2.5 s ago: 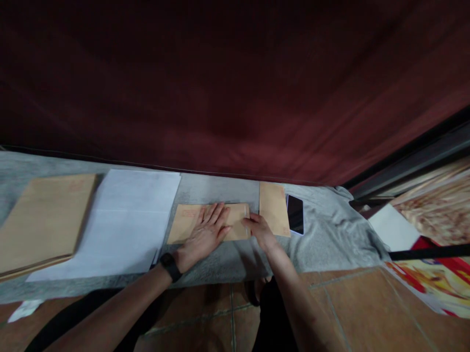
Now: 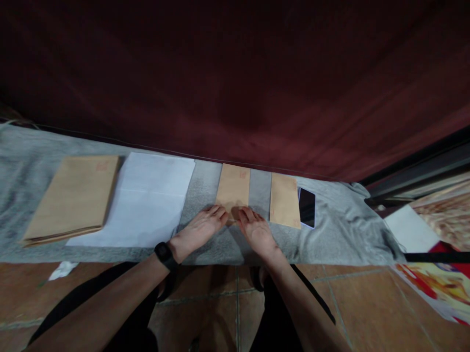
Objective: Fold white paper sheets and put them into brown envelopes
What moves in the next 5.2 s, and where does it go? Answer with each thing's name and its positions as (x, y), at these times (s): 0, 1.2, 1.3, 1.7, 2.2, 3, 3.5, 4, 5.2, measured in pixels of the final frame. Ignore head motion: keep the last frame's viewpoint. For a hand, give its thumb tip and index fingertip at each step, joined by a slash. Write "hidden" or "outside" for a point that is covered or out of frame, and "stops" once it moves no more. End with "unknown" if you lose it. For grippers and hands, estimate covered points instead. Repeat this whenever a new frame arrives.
left hand: (218, 222)/(228, 220) (224, 217)/(228, 216) (221, 220)/(229, 216) (224, 233)/(230, 218) (227, 240)/(234, 218) (228, 240)/(234, 219) (231, 216)/(238, 204) (244, 193)/(246, 182) (233, 212)/(236, 199)
right hand: (241, 223)/(235, 212) (238, 222)/(233, 215) (227, 232)/(226, 216) (228, 240)/(229, 220) (235, 240)/(234, 220) (231, 239)/(235, 217) (227, 238)/(231, 219) stops

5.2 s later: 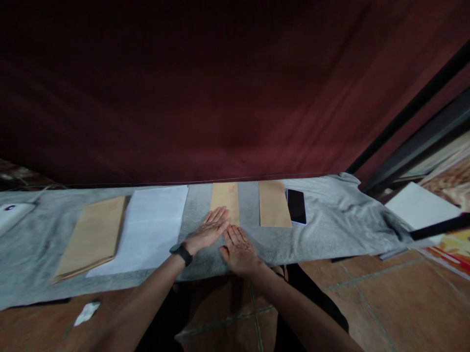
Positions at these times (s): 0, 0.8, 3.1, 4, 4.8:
left hand: (226, 225)/(228, 212) (216, 229)/(213, 215) (217, 229)/(213, 225) (209, 226)/(209, 219) (231, 231)/(234, 216)
right hand: (221, 249)/(223, 231) (226, 246)/(232, 226) unknown

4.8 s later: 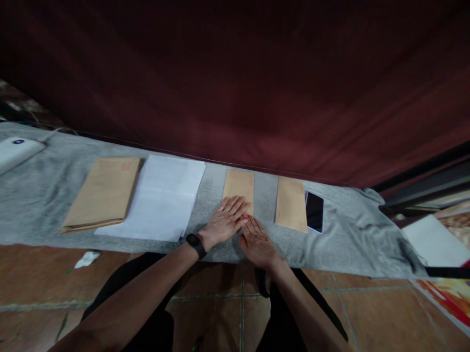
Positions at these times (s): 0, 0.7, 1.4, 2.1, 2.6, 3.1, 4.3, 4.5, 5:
left hand: (246, 221)/(250, 206) (243, 220)/(249, 207) (244, 193)/(247, 183) (248, 194)/(253, 185) (245, 210)/(254, 201) (247, 226)/(255, 216) (249, 250)/(254, 230) (248, 250)/(254, 230) (244, 253)/(251, 232)
right hand: (241, 237)/(239, 221) (251, 228)/(241, 221) (246, 222)/(240, 218) (246, 223)/(240, 221) (249, 222)/(240, 223) (254, 216)/(247, 217) (236, 203)/(236, 192) (236, 200)/(237, 188) (236, 185)/(237, 175)

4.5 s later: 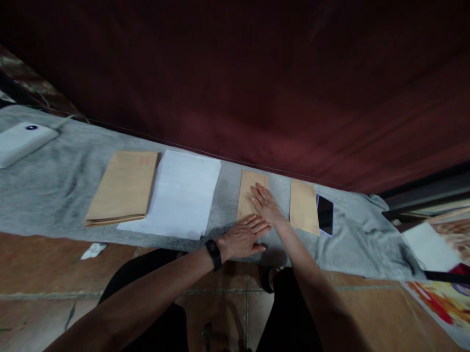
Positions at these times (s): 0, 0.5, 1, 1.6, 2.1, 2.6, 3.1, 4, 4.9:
brown paper envelope: (253, 197) (253, 198) (253, 197) (254, 199) (256, 200) (254, 197) (254, 198) (254, 198) (263, 176)
left hand: (266, 250)/(270, 230) (263, 252)/(268, 232) (262, 255)/(268, 232) (262, 262)/(265, 237) (259, 247)/(258, 244) (259, 247)/(261, 219) (258, 241)/(258, 219) (253, 226)/(259, 219) (253, 191)/(251, 192)
right hand: (252, 200)/(251, 188) (251, 184)/(251, 174) (246, 193)/(244, 182) (248, 219)/(238, 209) (257, 227)/(242, 222) (258, 230)/(251, 235) (263, 227)/(257, 219) (271, 217)/(266, 216) (271, 210)/(265, 208)

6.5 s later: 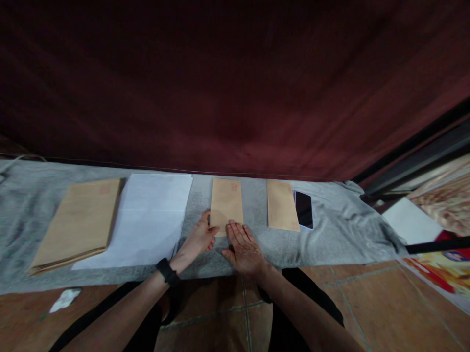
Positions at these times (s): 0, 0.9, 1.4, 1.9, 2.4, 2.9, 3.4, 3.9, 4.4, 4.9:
brown paper envelope: (226, 204) (227, 204) (227, 206) (227, 206) (227, 206) (229, 206) (227, 206) (227, 204) (245, 192) (238, 197)
left hand: (221, 227)/(215, 215) (235, 233)/(236, 215) (234, 193)/(236, 184) (237, 205)/(242, 196) (237, 226)/(243, 214) (224, 231)/(224, 213) (221, 229)/(217, 209) (223, 224)/(211, 202) (230, 216)/(234, 210) (240, 228)/(238, 219)
right hand: (224, 252)/(228, 227) (232, 247)/(231, 227) (229, 248)/(232, 226) (229, 247)/(232, 226) (231, 245)/(235, 228) (235, 245)/(238, 226) (237, 232)/(241, 217) (233, 230)/(234, 213) (251, 213)/(245, 205) (245, 217)/(240, 218)

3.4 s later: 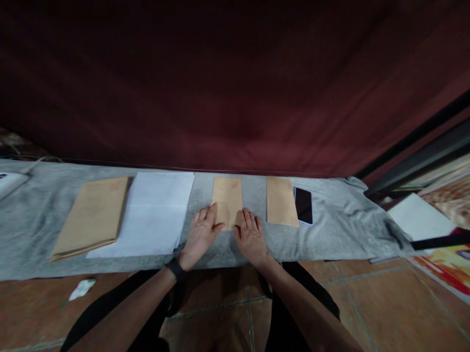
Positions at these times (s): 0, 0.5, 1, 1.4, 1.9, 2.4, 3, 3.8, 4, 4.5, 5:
brown paper envelope: (227, 202) (226, 200) (243, 188) (236, 193) (232, 202) stops
left hand: (221, 224)/(217, 205) (222, 219)/(211, 198) (228, 211)/(232, 206) (237, 222)/(237, 214) (222, 226)/(224, 215) (221, 221)/(225, 213) (240, 235)/(243, 218) (241, 201)/(244, 189) (242, 192)/(245, 183) (244, 203)/(249, 193) (244, 219)/(251, 208)
right hand: (237, 227)/(240, 213) (232, 225)/(233, 208) (249, 208)/(243, 201) (243, 211)/(238, 213) unknown

